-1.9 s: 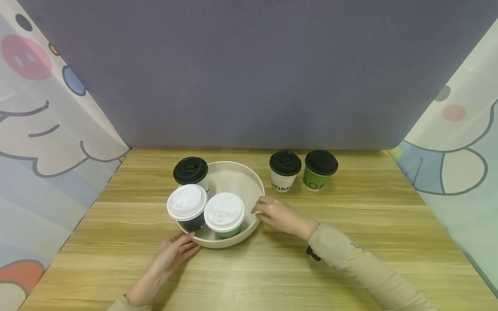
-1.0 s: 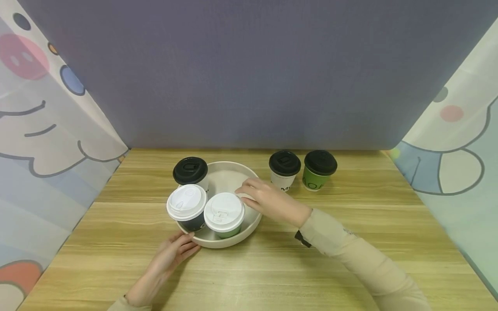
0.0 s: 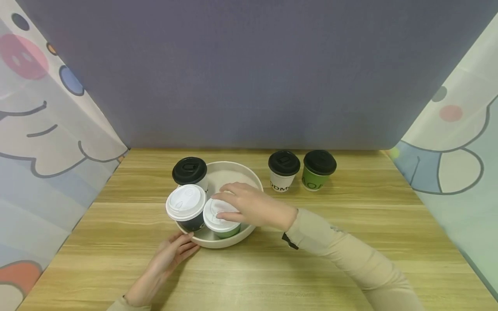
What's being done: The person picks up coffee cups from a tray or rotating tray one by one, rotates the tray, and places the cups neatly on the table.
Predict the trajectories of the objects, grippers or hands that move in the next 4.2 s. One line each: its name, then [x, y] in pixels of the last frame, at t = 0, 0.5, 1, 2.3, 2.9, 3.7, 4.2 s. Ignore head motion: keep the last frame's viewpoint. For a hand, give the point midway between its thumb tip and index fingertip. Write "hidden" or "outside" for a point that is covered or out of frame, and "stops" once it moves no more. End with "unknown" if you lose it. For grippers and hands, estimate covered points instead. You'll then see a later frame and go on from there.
green cup with white lid: [224, 217] [224, 217] [224, 217] [226, 211] [240, 196] [274, 185] [296, 186]
right hand: [213, 210] [207, 221] [208, 225] [211, 219] [227, 202] [266, 186] [289, 187]

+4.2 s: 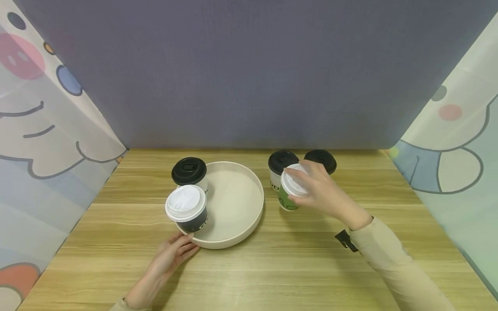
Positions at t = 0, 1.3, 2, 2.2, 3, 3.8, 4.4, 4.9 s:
green cup with white lid: [296, 187] [323, 196] stops
right hand: [289, 187] [318, 194] [319, 194] [319, 194] [318, 193] [300, 199] [276, 219] [248, 231]

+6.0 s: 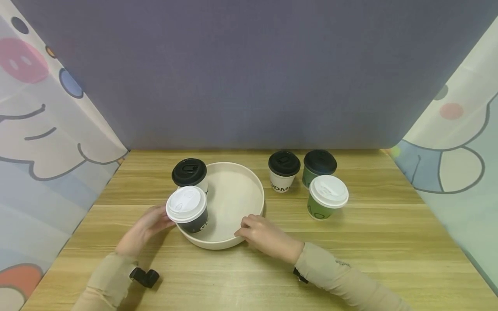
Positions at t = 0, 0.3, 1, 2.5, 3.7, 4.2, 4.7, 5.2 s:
black cup with white lid: [188, 209] [191, 212] [200, 217] [205, 218] [221, 218] [224, 217] stops
white cup with black lid: [191, 178] [189, 181] [185, 190] [184, 194] [187, 205] [188, 208] stops
left hand: [170, 207] [174, 212] [176, 225] [174, 225] [187, 237] [191, 238] stops
right hand: [239, 242] [244, 238] [256, 224] [237, 242] [254, 228] [258, 222] [257, 218] [254, 206]

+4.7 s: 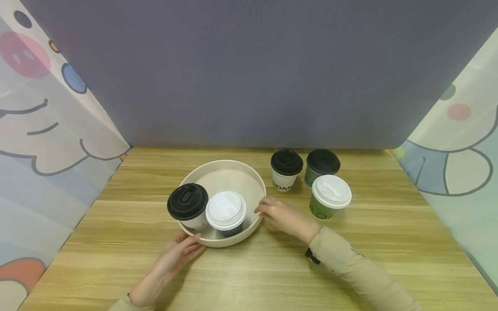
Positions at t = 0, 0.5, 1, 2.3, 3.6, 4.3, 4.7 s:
black cup with white lid: [226, 215] [226, 215] [226, 215] [227, 215] [226, 213] [239, 197] [252, 190]
right hand: [258, 217] [254, 206] [245, 197] [215, 215] [212, 221] [225, 202] [241, 193]

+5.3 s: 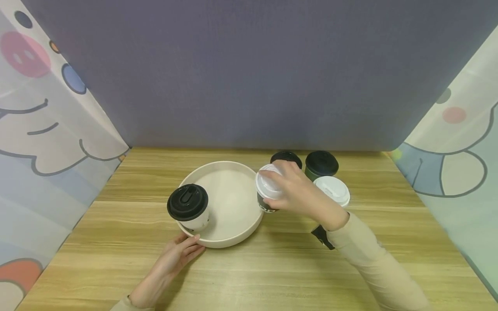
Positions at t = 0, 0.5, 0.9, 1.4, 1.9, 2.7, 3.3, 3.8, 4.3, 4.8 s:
black cup with white lid: [272, 187] [281, 190] [285, 194] [287, 199] stops
right hand: [262, 189] [274, 190] [276, 194] [278, 198] [279, 199] [281, 199] [279, 199] [275, 198] [255, 213] [240, 229]

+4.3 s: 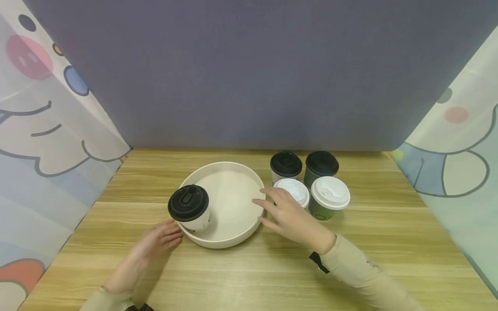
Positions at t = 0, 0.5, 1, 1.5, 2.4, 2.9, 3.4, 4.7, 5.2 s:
white cup with black lid: [191, 208] [191, 208] [191, 208] [191, 208] [190, 209] [195, 212] [199, 215] [208, 217] [208, 217]
left hand: [168, 226] [165, 210] [164, 198] [169, 189] [175, 190] [176, 197] [171, 204] [171, 211] [172, 205]
right hand: [255, 213] [240, 229] [229, 240] [222, 245] [226, 243] [236, 241] [245, 238] [244, 234] [238, 243]

